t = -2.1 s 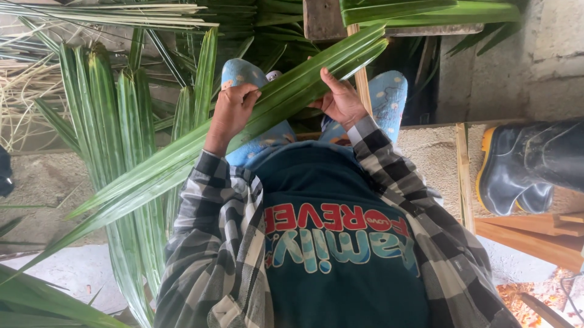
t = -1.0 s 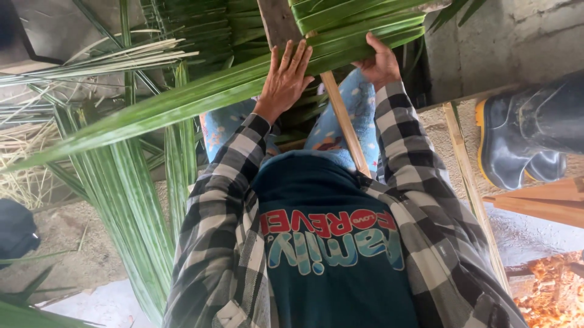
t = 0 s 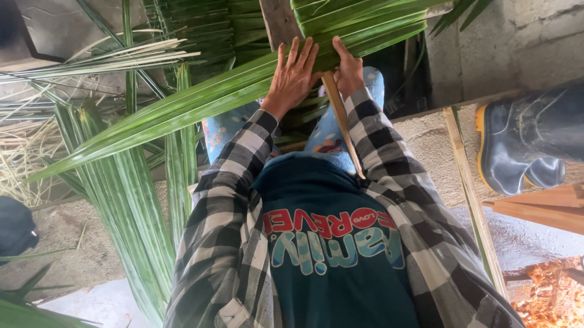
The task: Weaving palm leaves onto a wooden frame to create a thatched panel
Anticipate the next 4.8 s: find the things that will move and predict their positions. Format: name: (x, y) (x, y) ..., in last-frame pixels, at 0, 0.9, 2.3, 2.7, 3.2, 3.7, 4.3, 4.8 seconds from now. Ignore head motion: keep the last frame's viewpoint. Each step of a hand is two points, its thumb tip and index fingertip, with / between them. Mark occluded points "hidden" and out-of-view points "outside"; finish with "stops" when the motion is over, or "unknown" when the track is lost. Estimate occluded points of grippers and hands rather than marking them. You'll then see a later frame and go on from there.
long green palm leaves: (248, 84) (245, 85) (349, 46) (349, 48) (346, 50) (346, 45) (341, 42) (342, 39)
left hand: (323, 73)/(317, 44) (288, 56)/(292, 52) (321, 42)/(318, 48) (321, 44)/(308, 52) (305, 61)/(319, 62) (304, 71)/(334, 75) (300, 66)/(344, 83) (303, 30)/(296, 39)
right hand: (334, 37)/(331, 44) (332, 36)/(332, 41) (342, 50)/(339, 81) (377, 32)/(386, 23) (379, 35)/(380, 47) (378, 32)/(376, 43) (372, 23)/(371, 32) (372, 13)/(380, 38)

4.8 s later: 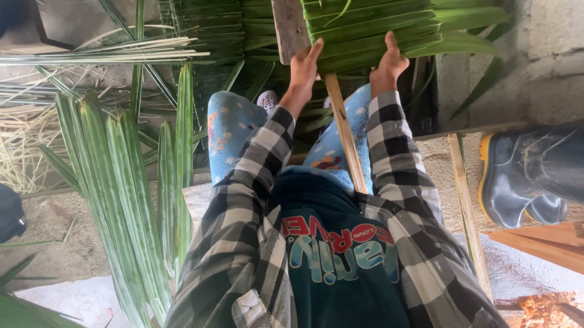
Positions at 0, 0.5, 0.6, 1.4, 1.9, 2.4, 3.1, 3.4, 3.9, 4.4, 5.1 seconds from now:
long green palm leaves: (358, 55) (360, 54) (359, 56) (363, 54) (367, 61) (369, 63) (369, 59) (368, 58) (371, 56) (382, 56) (378, 57)
thatched leaf panel on wooden slat: (363, 26) (362, 23) (361, 24) (363, 19) (372, 19) (372, 25) (370, 26) (369, 25) (372, 22) (382, 23) (376, 24)
thin green stitching strip: (347, 7) (347, 7) (347, 7) (347, 7) outside outside (380, 16) (369, 29) (395, 13) (426, 7) (385, 14)
left hand: (321, 42)/(312, 50) (326, 41)/(311, 52) (328, 42)/(316, 53) (328, 41)/(319, 53) outside outside (329, 35)/(327, 39) (330, 42)/(328, 44) (338, 39)/(327, 45) (336, 70)/(332, 82) (331, 63)/(332, 63)
right hand: (390, 31)/(395, 56) (384, 33)/(391, 46) (383, 35)/(395, 48) (346, 44)/(341, 48) (344, 49)/(348, 56) (347, 52)/(348, 55) (345, 50)/(349, 51) (347, 49)/(346, 49) (352, 46)/(350, 48) (363, 36)/(361, 40) (355, 38)/(355, 41)

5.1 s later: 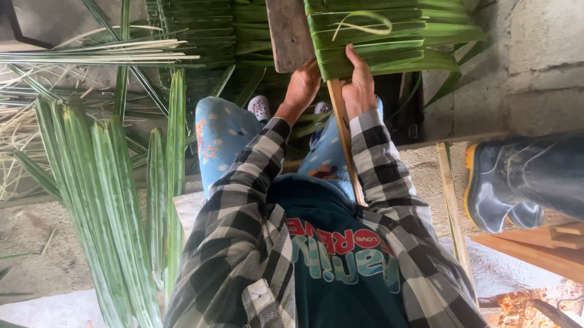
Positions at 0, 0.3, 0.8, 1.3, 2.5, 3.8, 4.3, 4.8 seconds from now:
thatched leaf panel on wooden slat: (368, 30) (367, 29) (364, 29) (362, 29) (365, 25) (363, 22) (357, 30) (356, 26)
thin green stitching strip: (383, 21) (379, 24) (376, 24) (358, 33) (345, 11) (350, 7) (353, 26) (359, 32)
left hand: (323, 66)/(325, 66) (319, 69)/(320, 70) (325, 71)/(324, 76) (321, 66)/(321, 57) outside (329, 53)/(344, 36) (351, 94)/(355, 91) (351, 100)/(355, 104)
right hand: (348, 43)/(348, 46) (346, 42)/(346, 46) (343, 43)/(343, 47) (342, 49)/(340, 53) (338, 48)/(343, 55) (338, 54)/(341, 52) (340, 86)/(335, 66) (341, 52)/(345, 54)

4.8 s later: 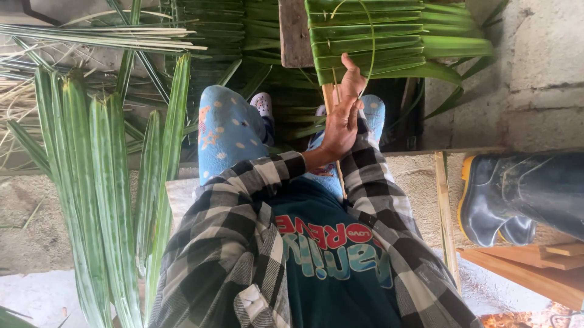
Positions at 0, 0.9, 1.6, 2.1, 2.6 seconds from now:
long green palm leaves: (368, 66) (369, 64) (368, 48) (368, 48) (372, 35)
thatched leaf panel on wooden slat: (368, 34) (376, 31) (375, 17) stops
thin green stitching strip: (372, 36) (365, 13) stops
left hand: (357, 104)/(361, 109) (275, 122)/(274, 114) (192, 145)/(196, 141) (223, 134)/(227, 128) (242, 125)/(245, 117)
right hand: (351, 57)/(354, 60) (340, 79)/(328, 79) (377, 55)/(370, 62) (479, 71)/(456, 79) (521, 24)/(556, 16)

